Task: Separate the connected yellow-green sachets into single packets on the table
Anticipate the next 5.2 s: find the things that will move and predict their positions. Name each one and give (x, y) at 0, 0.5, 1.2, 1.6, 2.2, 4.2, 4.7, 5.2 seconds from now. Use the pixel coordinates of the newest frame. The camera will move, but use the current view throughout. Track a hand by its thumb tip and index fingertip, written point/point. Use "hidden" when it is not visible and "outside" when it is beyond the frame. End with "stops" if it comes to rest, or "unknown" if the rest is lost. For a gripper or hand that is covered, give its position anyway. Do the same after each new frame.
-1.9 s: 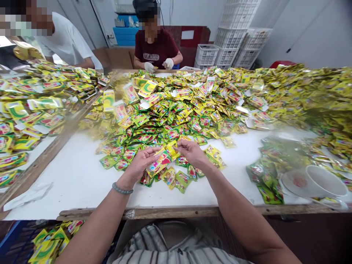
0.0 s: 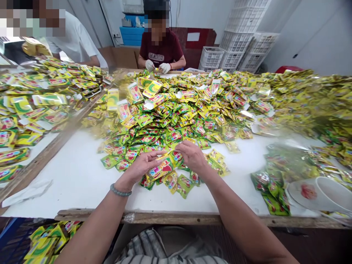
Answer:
small yellow printed carton: (161, 166) (159, 165) (164, 163) (163, 156) (164, 157) hidden hidden hidden
yellow sachet bunch: hidden hidden hidden hidden hidden hidden (182, 148) (172, 153)
left hand: (165, 161)/(168, 152) (164, 157)/(165, 149) (168, 156)/(169, 148) (164, 149)/(160, 139) (169, 156)/(166, 146) unknown
right hand: (177, 149)/(173, 154) (173, 152)/(174, 144) (170, 150)/(166, 157) (171, 150)/(169, 147) (171, 151)/(170, 146) (180, 152)/(176, 149) (178, 149)/(180, 145) (172, 153)/(175, 149)

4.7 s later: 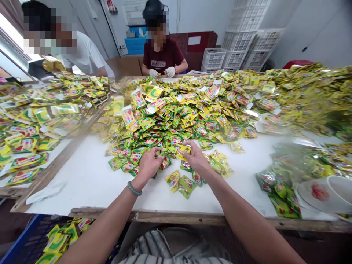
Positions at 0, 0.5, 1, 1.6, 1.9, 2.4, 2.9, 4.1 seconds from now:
small yellow printed carton: (128, 116) (128, 116) (128, 116) (128, 116) (128, 116) (128, 116) (128, 116) (168, 152)
yellow sachet bunch: (183, 150) (173, 154) (172, 154) (174, 165) (186, 149) (191, 150) (189, 151) (189, 146)
left hand: (166, 157)/(163, 153) (169, 151)/(163, 150) (169, 154)/(162, 151) (155, 171)/(157, 167) (157, 157)/(157, 148) unknown
right hand: (178, 150)/(181, 146) (173, 154)/(177, 150) (168, 155)/(170, 153) (173, 169)/(173, 168) (181, 149)/(182, 148) (185, 148)/(186, 150) (183, 150)/(184, 149) (184, 144)/(184, 145)

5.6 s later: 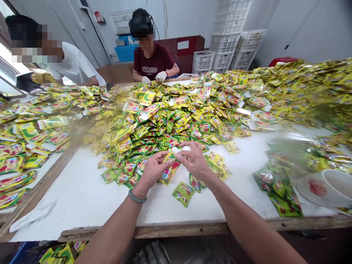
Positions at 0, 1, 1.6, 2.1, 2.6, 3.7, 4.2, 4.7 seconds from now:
small yellow printed carton: (170, 166) (172, 157) (165, 161) (169, 166) (166, 164) hidden hidden hidden
left hand: (175, 161)/(173, 155) (173, 157)/(169, 145) (169, 156)/(161, 148) (172, 155)/(167, 152) (167, 152)/(162, 150) (105, 183)/(102, 188) (170, 163)/(167, 162) (167, 158)/(164, 159)
right hand: (175, 156)/(173, 158) (174, 153)/(178, 146) (173, 154)/(172, 153) (175, 152)/(175, 155) (172, 159)/(166, 152) (173, 169)/(174, 166) (172, 163)/(175, 161) (169, 167)/(172, 156)

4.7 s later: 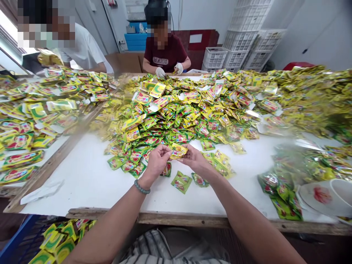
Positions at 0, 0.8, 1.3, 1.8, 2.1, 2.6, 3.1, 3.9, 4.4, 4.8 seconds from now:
small yellow printed carton: hidden hidden hidden hidden hidden (125, 110) (144, 121) (173, 161) (174, 156) (172, 157)
yellow sachet bunch: (178, 151) (185, 148) (189, 148) (176, 152) (182, 151) (187, 149) (187, 149) (188, 150) (184, 145) hidden
left hand: (174, 151)/(171, 152) (182, 161)/(178, 156) (177, 153)/(168, 151) (176, 149)/(171, 149) (176, 143)/(172, 144) (130, 113)/(122, 107) (148, 123)/(145, 120) (179, 157)/(177, 153) (178, 155)/(174, 148) (179, 153)/(175, 147)
right hand: (176, 160)/(179, 150) (183, 148)/(186, 150) (186, 145)/(190, 149) (176, 151)/(179, 152) (179, 149)/(178, 152) (183, 148)/(182, 152) (185, 146)/(183, 147) (184, 152)/(185, 152) (182, 148)/(181, 146) (176, 153)/(176, 155)

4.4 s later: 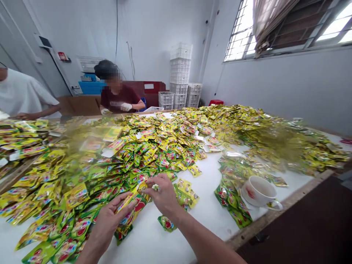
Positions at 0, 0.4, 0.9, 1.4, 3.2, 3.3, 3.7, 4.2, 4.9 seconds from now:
small yellow printed carton: (134, 205) (131, 208) (131, 207) (130, 214) hidden hidden hidden hidden hidden
yellow sachet bunch: hidden hidden hidden hidden hidden (142, 171) (143, 185) (153, 175) (141, 189)
left hand: (137, 203)/(135, 194) (137, 201)/(136, 192) (133, 199)/(130, 187) (135, 201)/(125, 193) outside (4, 255)/outside (93, 191)/(88, 192) (133, 192)/(129, 193) (137, 191)/(137, 188)
right hand: (142, 192)/(140, 189) (136, 201)/(136, 203) (136, 195)/(135, 192) (136, 196)/(132, 198) (142, 165)/(141, 162) (142, 170)/(141, 166) (140, 187)/(146, 188) (153, 175)/(154, 173) (138, 190)/(143, 185)

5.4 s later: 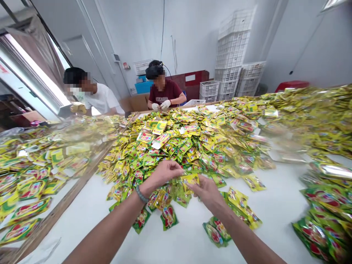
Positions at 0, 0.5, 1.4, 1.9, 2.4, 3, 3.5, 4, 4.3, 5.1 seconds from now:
small yellow printed carton: (161, 140) (169, 148) (181, 202) (178, 210) (180, 207) (181, 212) (179, 208) (179, 208) (179, 209) (175, 203)
yellow sachet bunch: (191, 179) (199, 175) (191, 184) (193, 184) (191, 184) (194, 186) (188, 184) (185, 185) (183, 188) hidden
left hand: (185, 168)/(180, 171) (163, 151)/(169, 148) (196, 217)/(182, 190) (182, 205)/(182, 195) (186, 207)/(184, 195) (186, 207)/(185, 198) (186, 206)/(183, 193) (184, 201)/(182, 190) (184, 202)/(181, 190) (181, 201)/(178, 188)
right hand: (186, 182)/(192, 187) (194, 176)/(196, 174) (185, 182)/(190, 184) (189, 189)/(190, 188) (189, 188)/(194, 188) (192, 190)/(194, 190) (186, 185)/(190, 182) (182, 185)/(190, 189) (183, 185)/(186, 187) (177, 194)/(175, 188)

